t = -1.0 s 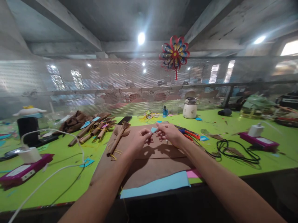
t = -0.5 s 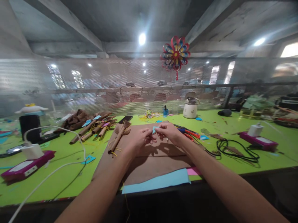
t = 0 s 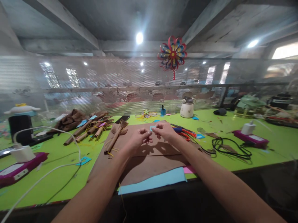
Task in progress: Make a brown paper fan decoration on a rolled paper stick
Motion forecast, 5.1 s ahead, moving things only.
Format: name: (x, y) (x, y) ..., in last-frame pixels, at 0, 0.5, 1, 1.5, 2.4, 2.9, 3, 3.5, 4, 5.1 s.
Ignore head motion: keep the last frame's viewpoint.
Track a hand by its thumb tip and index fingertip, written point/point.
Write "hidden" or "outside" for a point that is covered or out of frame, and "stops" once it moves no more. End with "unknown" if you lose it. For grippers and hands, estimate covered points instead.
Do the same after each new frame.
small light blue paper piece: (152, 129) (151, 127) (146, 123) (146, 123) (150, 125) (151, 126) (150, 126) (150, 125) (149, 125) (134, 115)
scissors with red and yellow handles: hidden (171, 137) (171, 137) (171, 137) (171, 137) (171, 137) (171, 137) (171, 137) (171, 137) (165, 132)
left hand: (154, 132)/(151, 136) (153, 130)/(151, 133) (147, 126)/(145, 128) (147, 127)/(146, 128) (149, 129)/(148, 133) (151, 130)/(149, 132) (151, 130)/(148, 132) (150, 129)/(147, 132) (150, 129)/(148, 132) (134, 118)/(134, 121)
right hand: (150, 129)/(155, 132) (149, 128)/(154, 131) (163, 113)/(167, 117) (177, 126)/(179, 130) (172, 121)/(172, 123) (188, 125)/(188, 128) (188, 126)/(188, 129) (184, 130)/(184, 129) (177, 129)/(178, 132) (167, 141)/(161, 130)

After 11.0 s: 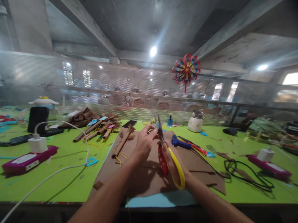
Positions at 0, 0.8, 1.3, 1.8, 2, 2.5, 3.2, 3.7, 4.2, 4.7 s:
small light blue paper piece: (157, 125) (156, 127) (156, 127) (155, 127) (155, 128) (154, 127) (152, 126) stops
left hand: (160, 129)/(157, 133) (158, 129)/(156, 132) (157, 130)/(154, 132) (155, 129)/(153, 132) (155, 129)/(153, 133) (154, 129)/(153, 133) (153, 126)/(152, 130) (153, 125)/(153, 129) (152, 126)/(152, 127) (152, 125)/(150, 127)

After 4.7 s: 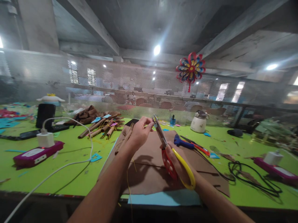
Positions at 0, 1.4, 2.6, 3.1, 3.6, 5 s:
small light blue paper piece: (154, 123) (154, 124) (152, 124) (163, 129) (166, 135) (163, 131)
scissors with red and yellow handles: (169, 150) (168, 150) (169, 156) (172, 157) stops
left hand: (155, 123)/(154, 126) (154, 124)/(154, 125) (154, 124)/(152, 127) (164, 130)/(163, 133) (167, 136)/(169, 139) (166, 133)/(164, 135)
right hand: (164, 147)/(163, 153) (166, 147)/(163, 151) (165, 141)/(166, 146) (165, 128)/(165, 132) (167, 135)/(168, 137) (166, 132)/(165, 134)

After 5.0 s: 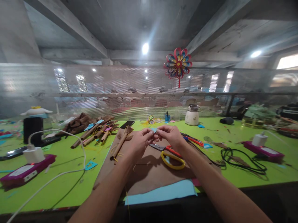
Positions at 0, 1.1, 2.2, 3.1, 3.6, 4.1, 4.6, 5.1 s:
right hand: (156, 131)/(157, 133) (155, 134)/(156, 134) (155, 132)/(158, 135) (158, 130)/(158, 133) (158, 130)/(158, 132) (158, 130)/(157, 134) (156, 131)/(156, 136) (154, 134)/(153, 138)

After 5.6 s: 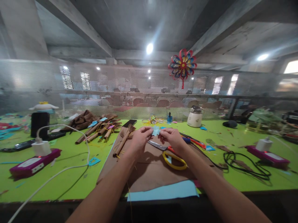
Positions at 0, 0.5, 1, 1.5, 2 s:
left hand: (154, 130)/(153, 130) (158, 134)/(156, 133) (152, 127)/(153, 132) (159, 136)/(158, 137) (158, 136)/(156, 137)

